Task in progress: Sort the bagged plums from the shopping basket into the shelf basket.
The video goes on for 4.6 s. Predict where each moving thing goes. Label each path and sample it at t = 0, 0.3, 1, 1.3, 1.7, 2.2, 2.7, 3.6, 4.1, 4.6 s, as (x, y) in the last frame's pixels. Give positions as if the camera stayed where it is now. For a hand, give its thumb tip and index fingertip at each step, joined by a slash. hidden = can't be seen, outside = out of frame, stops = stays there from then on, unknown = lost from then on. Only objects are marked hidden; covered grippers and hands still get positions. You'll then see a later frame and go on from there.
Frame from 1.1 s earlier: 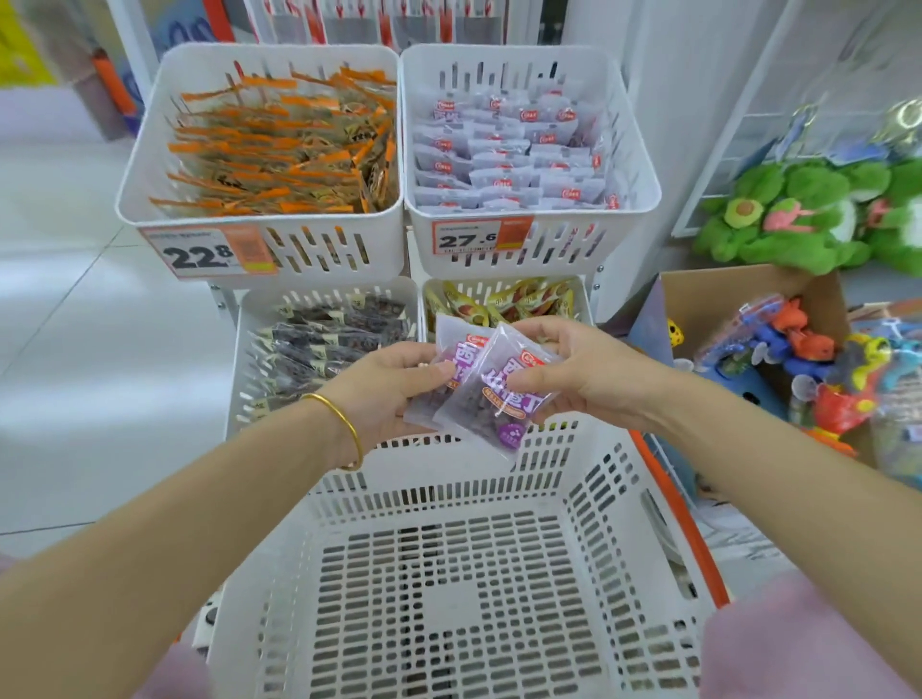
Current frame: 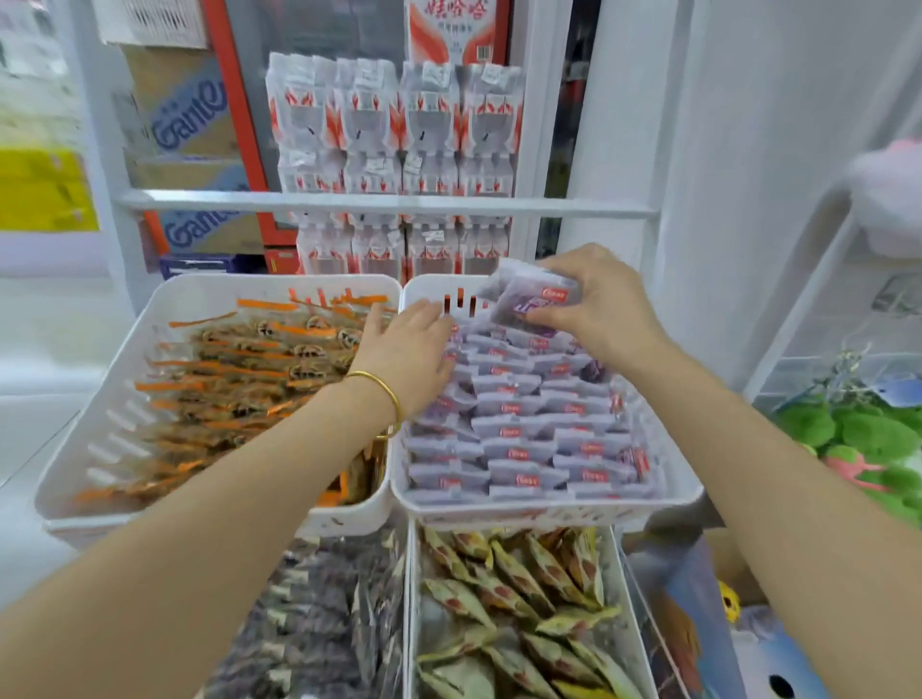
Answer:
purple plum packet: (500, 285) (450, 285) (443, 298) (440, 311) hidden hidden hidden hidden hidden hidden
purple plum packet: (532, 300) (477, 292) (487, 295) (479, 304) (551, 281) (518, 289) (514, 298) (508, 300) (507, 306) (492, 303)
left hand: (451, 350)/(452, 309) (452, 345)/(440, 328) (445, 342)/(434, 335) (443, 353)/(436, 325) (456, 322)/(469, 276) (451, 332)/(465, 309) (471, 322)/(483, 289) (471, 316)/(476, 317) (484, 309)/(490, 309) (459, 330)/(459, 297)
right hand: (524, 308)/(525, 267) (470, 298)/(466, 269) (483, 296)/(480, 269) (481, 314)/(477, 307) (550, 290)/(549, 274) (528, 288)/(521, 274) (526, 289)/(529, 263) (528, 276)/(520, 270) (524, 292)/(514, 284) (497, 320)/(499, 312)

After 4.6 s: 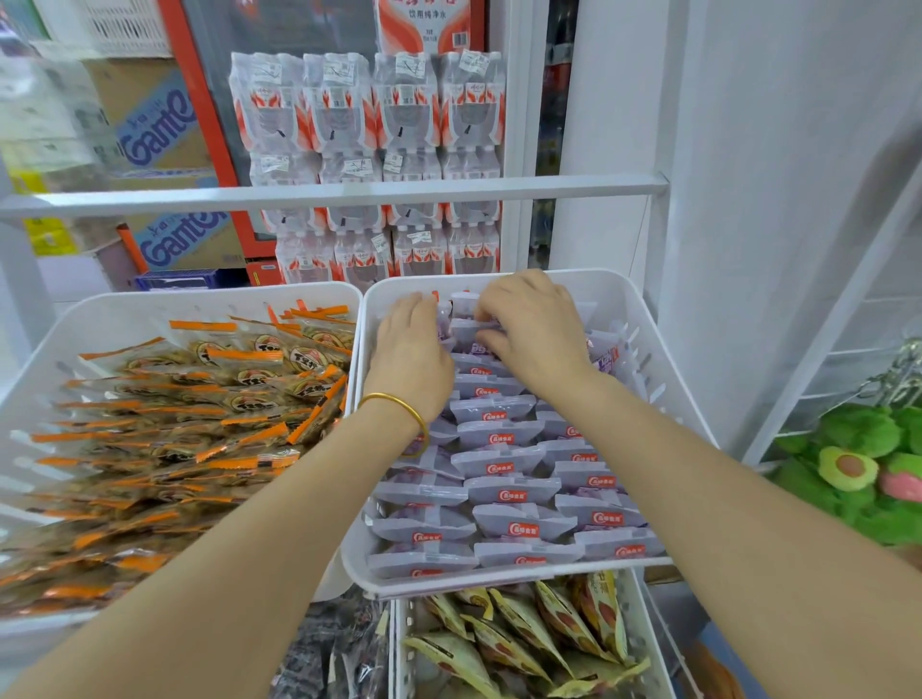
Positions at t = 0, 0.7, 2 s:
left hand: (434, 342)/(432, 302) (443, 350)/(432, 292) (457, 348)/(448, 300)
right hand: (478, 327)/(481, 318) (490, 327)/(488, 317) (482, 353)/(484, 308)

